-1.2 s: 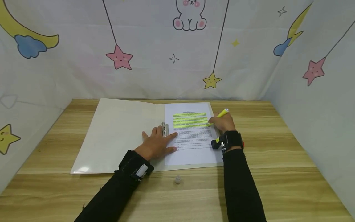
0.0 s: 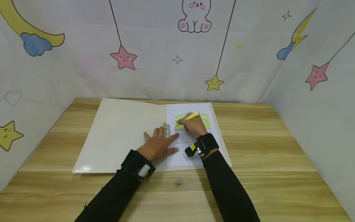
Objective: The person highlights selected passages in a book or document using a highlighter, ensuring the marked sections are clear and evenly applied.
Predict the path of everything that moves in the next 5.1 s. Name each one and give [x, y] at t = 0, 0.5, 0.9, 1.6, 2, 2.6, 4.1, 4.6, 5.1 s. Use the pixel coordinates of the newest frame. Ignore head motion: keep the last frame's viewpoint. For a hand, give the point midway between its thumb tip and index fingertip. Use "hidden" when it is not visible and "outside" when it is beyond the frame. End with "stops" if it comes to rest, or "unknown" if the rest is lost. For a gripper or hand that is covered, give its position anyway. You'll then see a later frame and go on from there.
right hand: [178, 122] [177, 123] [177, 124] [177, 125] [178, 125] [179, 125] [182, 124] [184, 124] [185, 123]

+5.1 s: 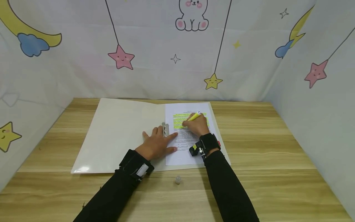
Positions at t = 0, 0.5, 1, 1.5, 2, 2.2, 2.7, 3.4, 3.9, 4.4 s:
yellow highlighter: [192, 118] [193, 119] [195, 118] [196, 118] [197, 118] [198, 118] [199, 118] [201, 117] [203, 117] hidden
right hand: [183, 122] [184, 123] [185, 123] [187, 124] [188, 123] [188, 123] [190, 123] [191, 123] [193, 123] unknown

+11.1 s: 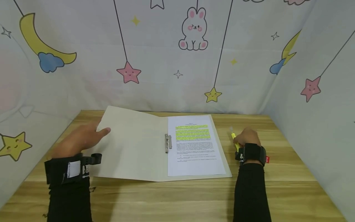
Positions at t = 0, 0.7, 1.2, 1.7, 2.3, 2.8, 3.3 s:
white folder with printed document: [160, 147] [159, 147] [167, 144] [186, 137] [185, 141] stops
left hand: [107, 123] [96, 126] [110, 113] [173, 132] unknown
right hand: [232, 142] [225, 137] [213, 140] [212, 139] stops

